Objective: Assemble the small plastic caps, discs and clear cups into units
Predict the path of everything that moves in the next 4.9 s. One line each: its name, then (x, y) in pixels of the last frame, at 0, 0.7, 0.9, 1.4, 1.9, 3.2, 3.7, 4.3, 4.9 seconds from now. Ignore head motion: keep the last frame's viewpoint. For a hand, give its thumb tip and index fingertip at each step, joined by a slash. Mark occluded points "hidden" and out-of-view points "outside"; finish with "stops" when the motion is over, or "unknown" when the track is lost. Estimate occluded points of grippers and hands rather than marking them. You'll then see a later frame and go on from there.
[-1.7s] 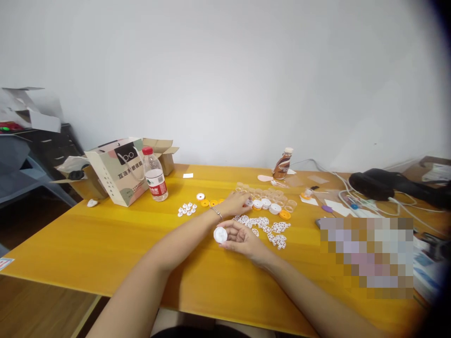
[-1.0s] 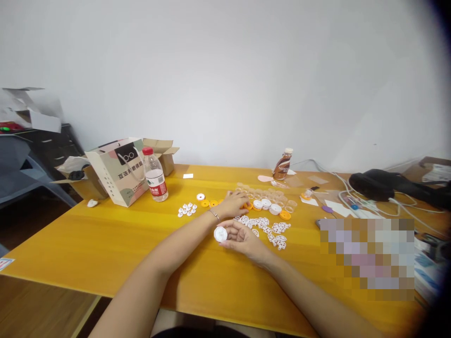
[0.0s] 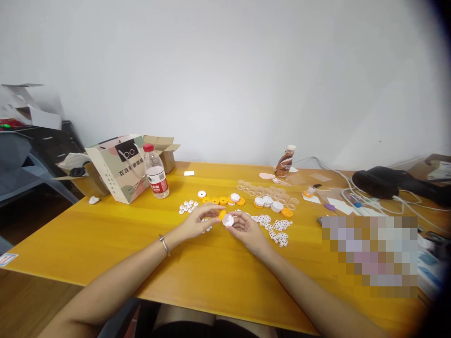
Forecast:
white round plastic base: (228, 221) (228, 225) (228, 225) (228, 226) (228, 226) (227, 250) stops
orange plastic cap: (223, 215) (225, 224) (225, 224) (226, 224) (225, 224) (227, 246) stops
small white patterned cutout: hidden hidden hidden hidden hidden (258, 218) (255, 209) (232, 219) (232, 224)
left hand: (220, 220)/(225, 208) (224, 229)/(228, 218) (225, 230)/(227, 219) (224, 231)/(227, 220) (226, 231)/(227, 222) (228, 228)/(234, 223) (225, 217)/(225, 219) (229, 224)/(231, 217) (227, 221)/(231, 217)
right hand: (227, 227)/(230, 217) (225, 231)/(228, 219) (225, 231)/(226, 222) (226, 231)/(225, 220) (225, 231)/(225, 221) (260, 218)/(262, 218) (254, 210)/(255, 211) (233, 221)/(233, 218) (232, 222)/(230, 219)

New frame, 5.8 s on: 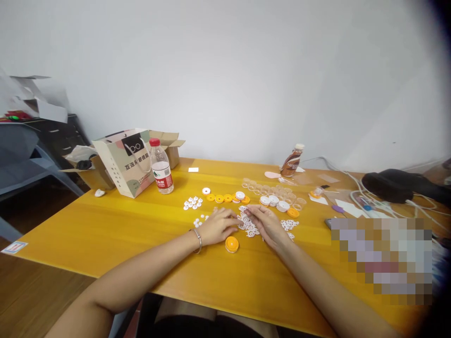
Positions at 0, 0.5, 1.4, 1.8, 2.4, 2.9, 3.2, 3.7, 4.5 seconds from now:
orange plastic cap: (232, 243) (232, 243) (232, 243) (232, 243) (233, 245) (233, 246) (235, 241) (234, 237) (238, 222)
small white patterned cutout: (234, 221) (234, 222) (232, 215) (233, 218) (230, 235) (233, 240) (235, 236) (235, 233) (236, 218)
clear plastic cup: hidden hidden hidden hidden hidden hidden hidden (247, 185) (231, 212)
left hand: (237, 230)/(243, 226) (233, 226)/(231, 227) (233, 218)/(236, 212) (235, 220)/(238, 214) (232, 235)/(237, 233) (234, 243)/(236, 243) (235, 218)/(236, 216) (246, 186)/(252, 179) (233, 215)/(234, 205)
right hand: (251, 207)/(251, 208) (245, 214)/(243, 207) (237, 221)/(235, 213) (239, 220)/(239, 215) (233, 260)/(234, 237) (232, 255)/(235, 242) (235, 250)/(235, 239) (236, 249)/(231, 232) (235, 227)/(230, 219)

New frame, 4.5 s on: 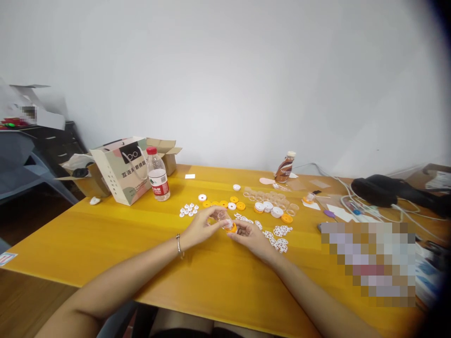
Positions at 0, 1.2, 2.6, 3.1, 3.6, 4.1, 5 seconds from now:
orange plastic cap: (233, 228) (231, 235) (262, 205) (308, 202) stops
clear plastic cup: (225, 219) (228, 232) (264, 201) (310, 199) stops
small white gear disc: hidden hidden hidden hidden hidden (195, 209) (219, 249)
left hand: (227, 222)/(228, 211) (223, 234)/(230, 231) (222, 223)/(222, 202) (207, 205)/(210, 195) (193, 201)/(195, 201) (197, 211)/(196, 215) (204, 199)/(204, 197)
right hand: (229, 234)/(224, 226) (228, 239)/(223, 233) (260, 208)/(263, 201) (308, 202)/(316, 203) unknown

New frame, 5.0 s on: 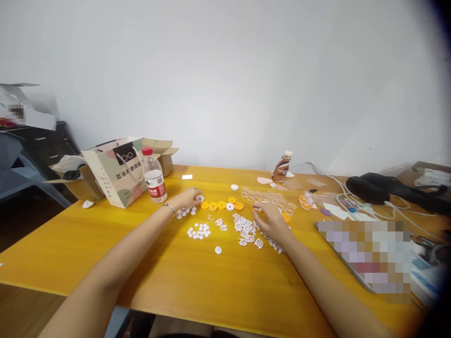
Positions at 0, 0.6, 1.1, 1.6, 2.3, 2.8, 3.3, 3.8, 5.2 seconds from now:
white round base with centre hole: (200, 198) (218, 243) (218, 248) (218, 248) (218, 247) (219, 243) stops
left hand: (202, 200)/(202, 197) (218, 252)/(222, 240) (208, 218)/(208, 219) (209, 222)/(207, 224) (206, 220)/(206, 223) (218, 239)/(216, 237) (220, 242)/(217, 241) stops
right hand: (256, 213)/(252, 206) (253, 214)/(249, 208) (251, 214)/(247, 212) (226, 245)/(226, 245) (222, 253)/(217, 240) (223, 248)/(219, 236) stops

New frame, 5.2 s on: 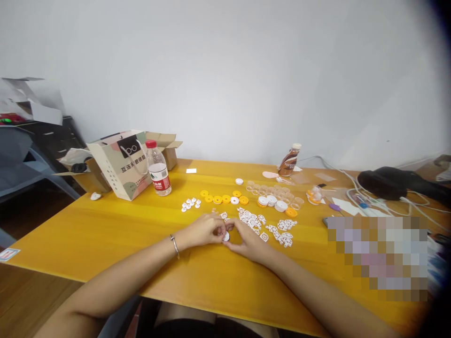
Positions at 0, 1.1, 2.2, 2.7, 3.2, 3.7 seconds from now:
white round base with centre hole: (225, 237) (231, 220) (234, 221) (234, 223) (226, 226) (226, 229)
small white plastic button: hidden hidden hidden (208, 223) (225, 220) (225, 227)
left hand: (224, 238)/(222, 236) (210, 225)/(213, 225) (208, 212)/(210, 214) (206, 223)/(207, 224) (226, 222)/(227, 223) (226, 224)/(222, 221)
right hand: (227, 242)/(224, 230) (231, 225)/(234, 216) (234, 223)/(239, 216) (233, 225)/(237, 218) (228, 232)/(226, 220) (227, 235)/(225, 224)

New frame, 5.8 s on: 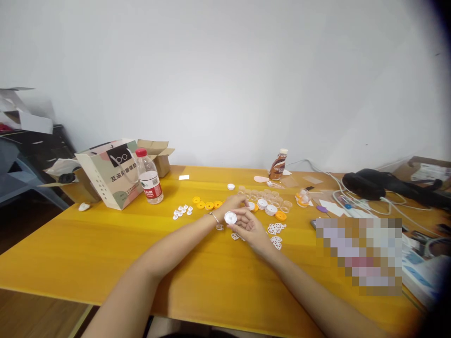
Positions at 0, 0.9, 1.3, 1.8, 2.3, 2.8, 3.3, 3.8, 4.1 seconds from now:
white round base with centre hole: (230, 218) (227, 224) (229, 220) (221, 229) (222, 228) (224, 224) (224, 226) (221, 233) (220, 236)
white plastic cap: (251, 206) (218, 222) (215, 221) (229, 195) stops
orange plastic cap: (234, 205) (234, 205) (234, 205) (234, 205) (231, 206) (214, 217) (218, 224) (218, 231) (218, 234)
left hand: (247, 207)/(247, 208) (221, 229)/(224, 215) (219, 225)/(221, 217) (232, 196)/(230, 193) (232, 209)/(233, 203) (212, 218)/(220, 210) (216, 229)/(225, 220) (208, 231)/(228, 228) (210, 234)/(226, 229)
right hand: (230, 225)/(232, 213) (225, 229)/(229, 219) (226, 226)/(231, 216) (222, 236)/(225, 225) (221, 235)/(225, 224) (223, 229)/(227, 219) (222, 231)/(222, 222) (221, 237)/(221, 228) (220, 239)/(219, 230)

